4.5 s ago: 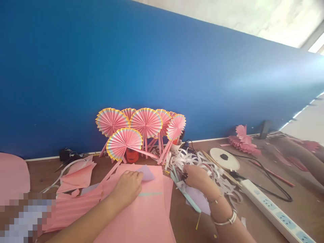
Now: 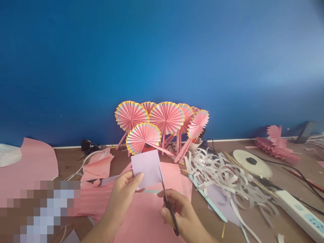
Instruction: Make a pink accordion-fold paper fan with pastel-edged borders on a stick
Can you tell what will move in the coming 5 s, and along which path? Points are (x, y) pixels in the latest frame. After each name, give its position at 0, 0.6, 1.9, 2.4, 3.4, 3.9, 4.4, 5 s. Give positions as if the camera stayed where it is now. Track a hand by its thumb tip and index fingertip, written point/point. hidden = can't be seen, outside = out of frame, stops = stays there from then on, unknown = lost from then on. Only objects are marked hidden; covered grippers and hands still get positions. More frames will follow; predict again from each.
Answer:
lavender paper square: (147, 169) (146, 169) (147, 171) (152, 177) (154, 178) (157, 182) (144, 168) (146, 171)
black-handled scissors: (166, 198) (166, 198) (167, 197) (169, 195) (170, 197) (172, 194) (165, 201) (164, 199)
left hand: (146, 172)/(148, 169) (146, 173)/(147, 170) (147, 173)/(151, 174) (151, 179)/(156, 182) (153, 180)/(158, 182) (156, 183)/(161, 186) (144, 171)/(145, 170) (147, 174)/(150, 173)
right hand: (158, 209)/(156, 199) (157, 208)/(157, 200) (157, 205)/(157, 196) (160, 201)/(158, 195) (159, 199)/(162, 186) (162, 197)/(165, 181) (157, 208)/(158, 187) (156, 208)/(159, 188)

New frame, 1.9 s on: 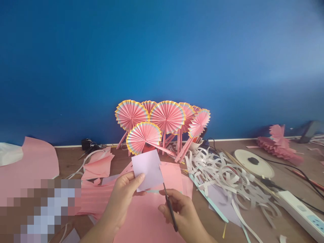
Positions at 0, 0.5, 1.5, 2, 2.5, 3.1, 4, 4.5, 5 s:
lavender paper square: (147, 170) (153, 176) (155, 177) (157, 182) (144, 167) (147, 171) (146, 170) (146, 171) (151, 175)
left hand: (147, 173)/(151, 173) (152, 178)/(156, 182) (154, 179)/(159, 182) (156, 182)/(161, 186) (144, 171)/(146, 169) (147, 173)/(150, 172) (147, 173)/(149, 172) (146, 173)/(149, 171) (151, 178)/(156, 178)
right hand: (157, 205)/(157, 196) (160, 201)/(159, 195) (159, 199)/(162, 186) (162, 196)/(166, 181) (157, 208)/(158, 186) (156, 207)/(159, 188) (156, 204)/(160, 186) (157, 205)/(160, 186) (157, 202)/(162, 185)

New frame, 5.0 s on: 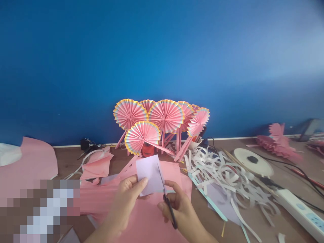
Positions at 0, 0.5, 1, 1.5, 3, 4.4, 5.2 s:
lavender paper square: (149, 175) (151, 177) (153, 180) (153, 179) (144, 171) (152, 180) (143, 171)
black-handled scissors: (166, 196) (168, 194) (169, 194) (168, 190) (162, 199) (166, 195) (176, 183)
left hand: (150, 177)/(154, 178) (152, 179)/(157, 181) (154, 182)/(159, 186) (153, 180)/(157, 183) (147, 173)/(149, 174) (155, 182)/(159, 189) (145, 176)/(146, 173)
right hand: (156, 201)/(161, 184) (157, 200)/(163, 181) (158, 200)/(165, 178) (160, 193)/(168, 175) (154, 205)/(160, 181) (156, 200)/(162, 180) (168, 182)/(172, 174)

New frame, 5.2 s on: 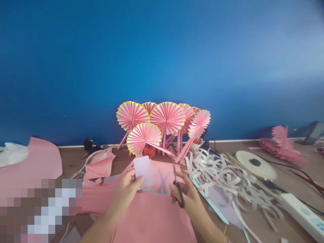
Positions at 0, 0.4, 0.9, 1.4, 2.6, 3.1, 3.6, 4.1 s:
lavender paper square: (144, 171) (145, 170) (149, 175) (162, 166) stops
black-handled scissors: (176, 184) (171, 191) (197, 176) (201, 179) stops
thin lavender paper strip: (164, 182) (164, 182) (164, 182) (164, 182) (162, 186) (153, 191) (141, 203) (140, 206)
left hand: (146, 177)/(147, 173) (146, 174)/(147, 167) (139, 182)/(148, 169) (145, 178)/(156, 170) (149, 238)/(157, 228) (144, 194)/(146, 185) (133, 200)/(132, 204) (126, 207)/(128, 212)
right hand: (169, 183)/(173, 175) (167, 199)/(167, 188) (201, 180)/(199, 176) (213, 180)/(207, 178) (168, 181)/(164, 182) (163, 184)/(160, 189) (153, 198)/(149, 201) (155, 206)/(146, 206)

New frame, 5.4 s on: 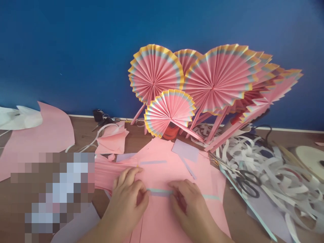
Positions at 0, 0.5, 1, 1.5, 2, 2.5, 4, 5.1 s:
thin lavender paper strip: (159, 194) (159, 194) (160, 196) (160, 209) stops
thin lavender paper strip: (188, 168) (188, 168) (188, 168) (188, 168) (188, 166) (187, 165) (184, 201) (184, 201)
left hand: (142, 190)/(142, 197) (142, 191)/(142, 197) (138, 189)/(145, 189) (165, 220)/(175, 207) (167, 222)/(174, 207) (167, 217)/(176, 200) (169, 219)/(176, 203) (169, 220)/(178, 201)
right hand: (176, 197)/(168, 188) (177, 197)/(168, 188) (183, 199)/(170, 185) (194, 176)/(188, 172) (194, 170)/(191, 167) (190, 165)/(188, 163) (196, 197)/(186, 186) (194, 196)/(185, 185)

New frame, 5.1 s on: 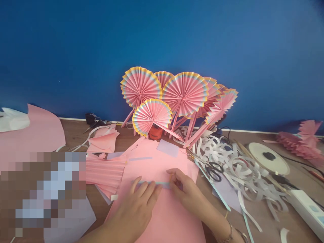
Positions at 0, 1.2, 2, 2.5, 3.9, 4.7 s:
thin lavender paper strip: (140, 159) (140, 159) (140, 159) (136, 159) (181, 186) (180, 186)
left hand: (152, 204)/(160, 189) (149, 205)/(159, 188) (151, 204)/(160, 190) (149, 212)/(156, 194) (175, 183)/(176, 191) (167, 196)/(173, 197)
right hand: (173, 183)/(166, 175) (182, 185)/(174, 175) (196, 175)/(190, 174) (142, 158)/(139, 158) (186, 184)/(185, 183) (187, 184)/(188, 193)

